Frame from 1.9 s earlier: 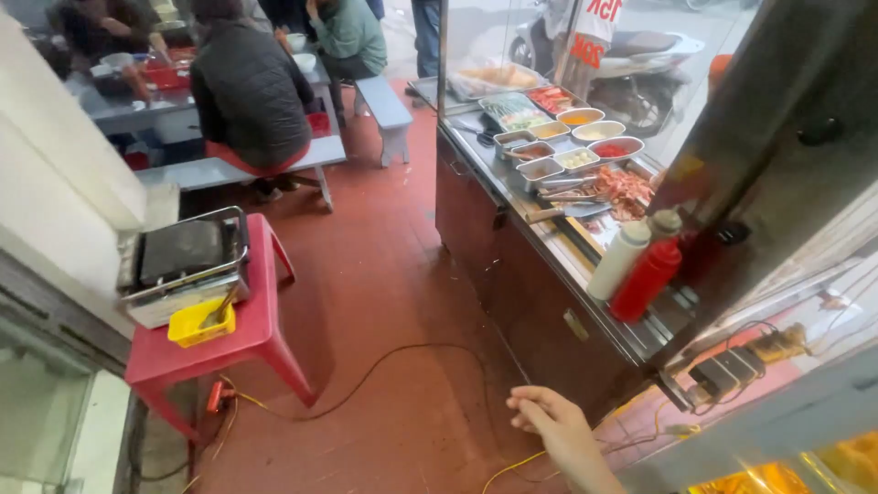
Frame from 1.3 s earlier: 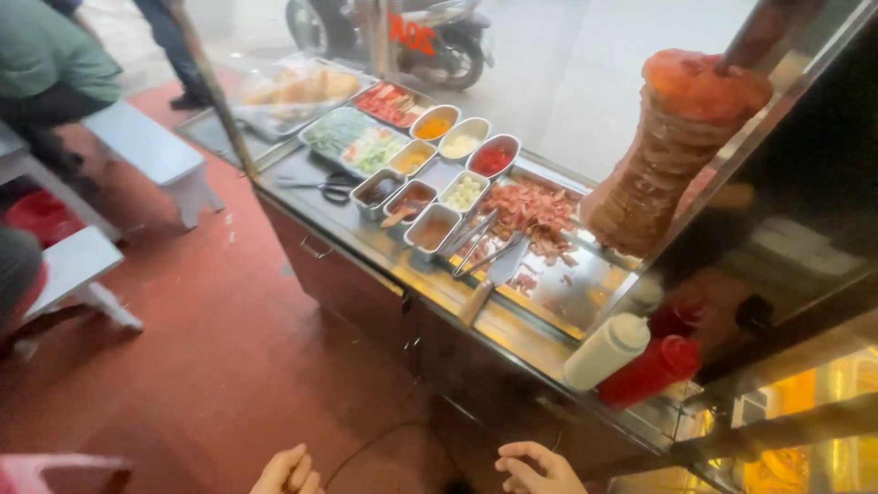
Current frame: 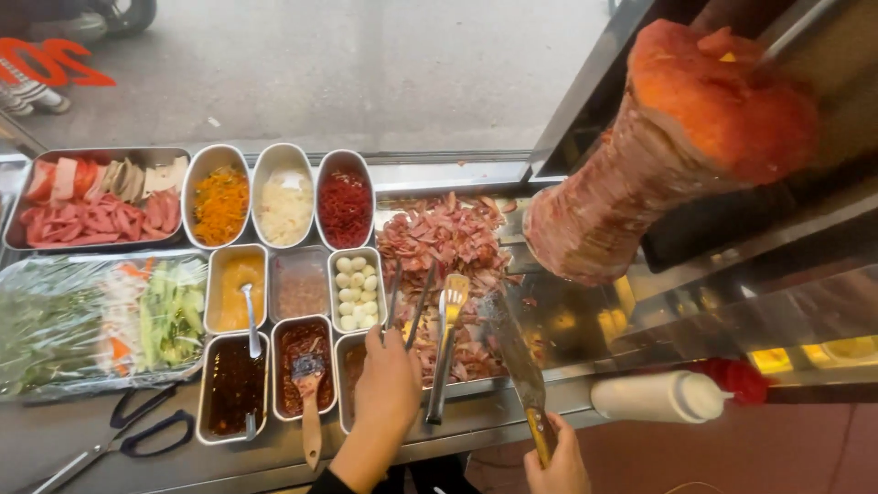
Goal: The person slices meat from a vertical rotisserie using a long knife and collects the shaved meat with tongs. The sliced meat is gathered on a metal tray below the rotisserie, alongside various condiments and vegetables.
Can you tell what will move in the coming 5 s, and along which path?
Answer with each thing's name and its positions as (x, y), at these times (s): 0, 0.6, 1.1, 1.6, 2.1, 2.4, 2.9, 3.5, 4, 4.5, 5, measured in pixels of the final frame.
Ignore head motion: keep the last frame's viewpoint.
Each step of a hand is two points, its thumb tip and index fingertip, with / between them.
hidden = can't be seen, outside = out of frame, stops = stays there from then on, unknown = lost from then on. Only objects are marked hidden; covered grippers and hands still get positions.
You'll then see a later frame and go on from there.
long knife with wooden handle: (521, 368) (612, 317) (843, 271) (695, 180) (693, 169) (681, 184) (671, 192) (661, 176) (665, 173) (655, 156) (645, 166)
plain steel tongs: (407, 309) (505, 319) (522, 302) (507, 274) (508, 270) (508, 269) (503, 284) stops
left hand: (414, 354)/(401, 348) (501, 349)/(516, 350) (516, 330)/(529, 343) (496, 300)/(500, 289) (497, 300)/(502, 287) (498, 300)/(502, 286) (499, 315)/(510, 314) (490, 310)/(500, 300) (497, 316)/(500, 307) stops
right hand: (536, 457)/(551, 415) (606, 414)/(628, 386) (750, 402)/(837, 381) (697, 303)/(732, 267) (685, 287)/(721, 260) (670, 295)/(704, 266) (667, 299)/(695, 273) (664, 289)/(693, 260) (670, 287)/(697, 258) (664, 268)/(688, 237) (660, 279)/(680, 247)

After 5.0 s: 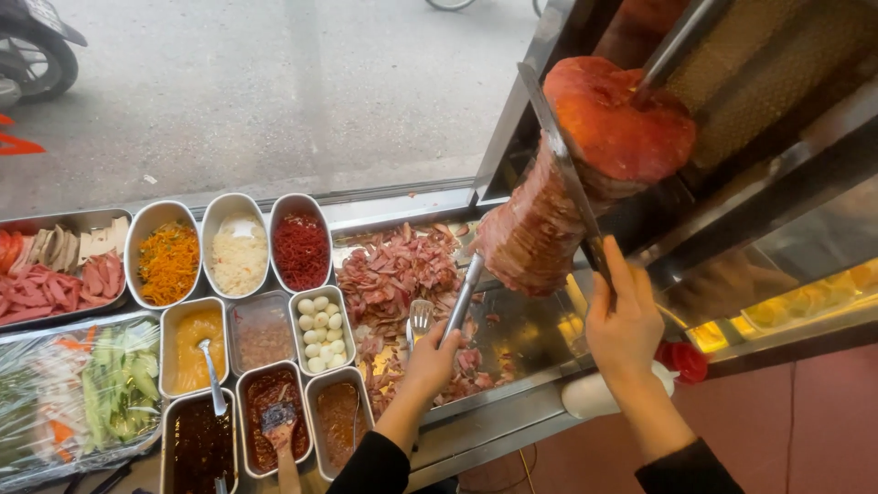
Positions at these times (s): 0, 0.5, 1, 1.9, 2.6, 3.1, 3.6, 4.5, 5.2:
long knife with wooden handle: (568, 178) (563, 180) (571, 210) (577, 227) (572, 234) (562, 228) (558, 231) (551, 249) (546, 264)
left hand: (461, 332)/(460, 321) (465, 331)/(460, 319) (466, 331)/(457, 318) (459, 336)/(457, 324) (462, 344)/(477, 348) (466, 342)/(462, 328) (467, 344)/(461, 330) (467, 344)/(465, 325) (470, 347)/(481, 339)
right hand: (598, 275)/(609, 244) (593, 277)/(600, 243) (593, 305)/(603, 265) (608, 317)/(616, 280) (599, 320)/(610, 284) (586, 306)/(599, 274) (577, 311)/(592, 278) (571, 330)/(583, 293) (564, 350)/(577, 315)

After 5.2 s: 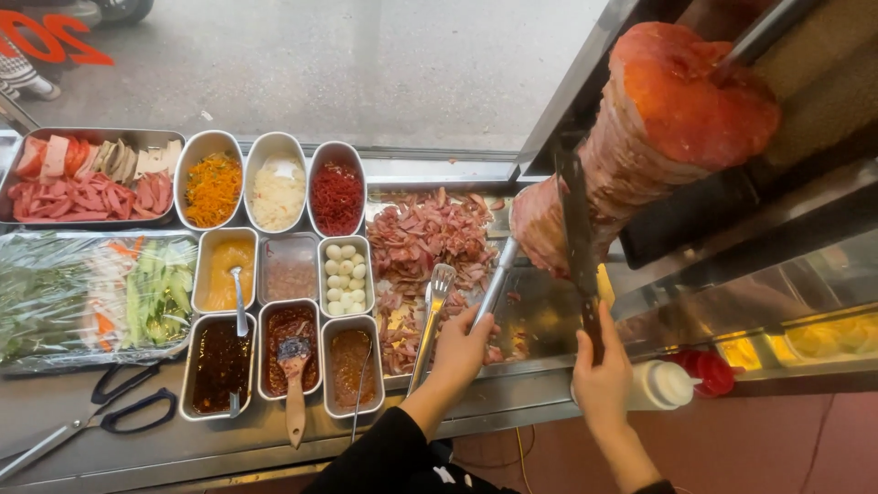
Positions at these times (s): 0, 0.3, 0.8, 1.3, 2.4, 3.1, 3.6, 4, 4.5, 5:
long knife with wooden handle: (580, 247) (583, 222) (564, 234) (567, 259) (563, 285) (563, 299) (533, 331) (529, 326) (551, 303) (663, 243)
plain steel tongs: (495, 284) (494, 283) (493, 281) (492, 283) (489, 283) (487, 281) (462, 283) (454, 308) (480, 304) (500, 287)
left hand: (487, 315)/(499, 311) (480, 318)/(487, 315) (482, 312)/(497, 315) (481, 312)/(496, 320) (479, 308)/(492, 296) (474, 310)/(490, 317) (455, 310)/(464, 311) (443, 352)/(425, 320) (469, 335)/(469, 317) (488, 318)/(500, 304)
right hand: (583, 337)/(603, 304) (586, 298)/(609, 268) (569, 310)/(587, 274) (577, 343)/(594, 303) (583, 356)/(591, 311) (590, 372)/(592, 320) (565, 395)/(560, 350) (554, 395)/(555, 351) (571, 397)/(587, 357) (627, 348)/(667, 316)

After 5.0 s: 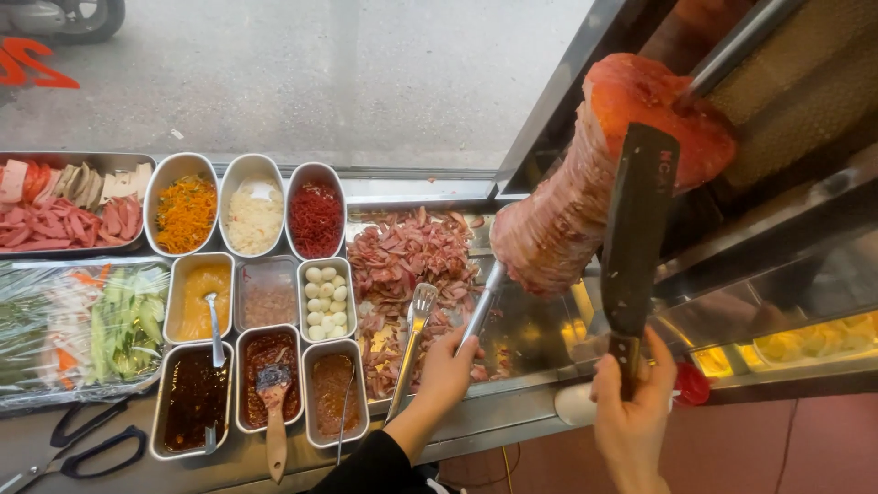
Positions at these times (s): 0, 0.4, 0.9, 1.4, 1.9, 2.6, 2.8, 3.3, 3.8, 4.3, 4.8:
long knife with wooden handle: (635, 261) (639, 222) (628, 208) (615, 216) (613, 198) (598, 199) (602, 223) (596, 233) (588, 222) (577, 219) (573, 220)
left hand: (471, 338)/(482, 323) (467, 332)/(472, 313) (471, 329)/(473, 320) (472, 326)/(472, 317) (463, 329)/(479, 323) (460, 326)/(468, 304) (463, 327)/(478, 321) (470, 326)/(474, 318) (469, 326)/(478, 322) (463, 327)/(473, 313) (463, 326)/(469, 306)
right hand: (606, 364)/(642, 331) (642, 321)/(669, 287) (632, 302)/(651, 269) (621, 305)/(638, 279) (628, 289)/(645, 261) (602, 289)/(623, 255) (609, 311)/(628, 276) (603, 313)/(621, 283) (599, 302)/(616, 269) (588, 304)/(604, 263) (583, 304)/(597, 260)

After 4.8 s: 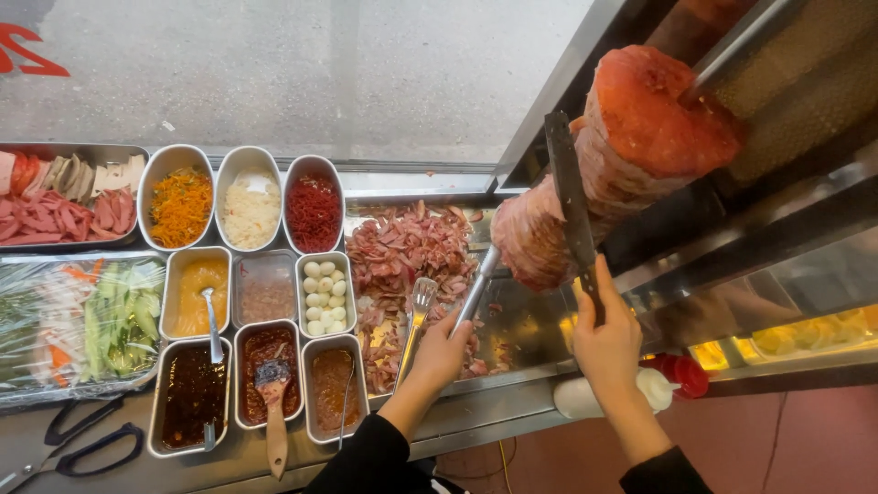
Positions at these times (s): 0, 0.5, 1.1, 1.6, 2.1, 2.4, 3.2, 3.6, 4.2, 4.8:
long knife with wooden handle: (576, 217) (571, 242) (561, 279) (558, 278) (544, 280) (560, 275) (538, 252) (532, 251) (537, 294) (542, 303)
plain steel tongs: (476, 290) (476, 291) (474, 291) (474, 295) (474, 295) (445, 302) (479, 294) stops
left hand: (464, 323)/(470, 303) (474, 322)/(479, 315) (473, 323)/(483, 327) (465, 324)/(477, 318) (466, 321)/(475, 319) (440, 332)/(453, 347) (473, 327)/(485, 338) (469, 329)/(479, 347) (468, 328)/(483, 324) (470, 329)/(484, 337)
right hand: (587, 301)/(600, 257) (573, 320)/(594, 283) (567, 354)/(584, 319) (566, 351)/(581, 314) (554, 350)/(568, 313) (560, 361)/(571, 334) (547, 326)/(562, 292) (544, 326)/(556, 288) (555, 365)/(562, 323) (563, 373)/(569, 329)

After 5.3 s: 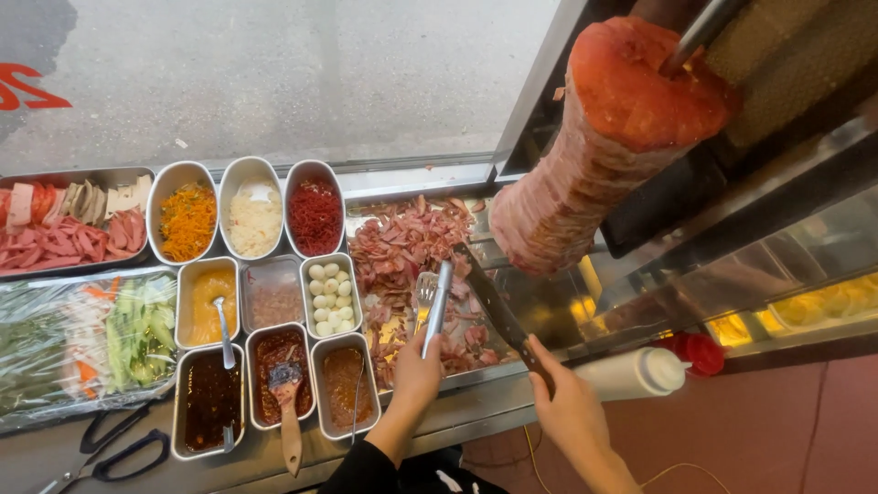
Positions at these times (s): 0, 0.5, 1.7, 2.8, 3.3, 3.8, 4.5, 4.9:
long knife with wooden handle: (502, 316) (509, 300) (622, 262) (657, 241) (642, 231) (605, 149) (605, 175) (597, 166)
plain steel tongs: (438, 307) (441, 291) (507, 159) (495, 292) (483, 271) stops
left hand: (435, 337)/(448, 341) (435, 333)/(420, 310) (483, 211)/(481, 175) (487, 328)/(473, 304) (474, 306)/(465, 288) (471, 303)/(452, 279) (472, 311)/(464, 283) (470, 311)/(464, 288)
right hand: (536, 377)/(532, 335) (541, 376)/(540, 331) (602, 372)/(644, 333) (626, 353)/(676, 319) (666, 332)/(687, 297) (625, 259)/(643, 223) (625, 273)/(640, 246) (623, 273)/(633, 243)

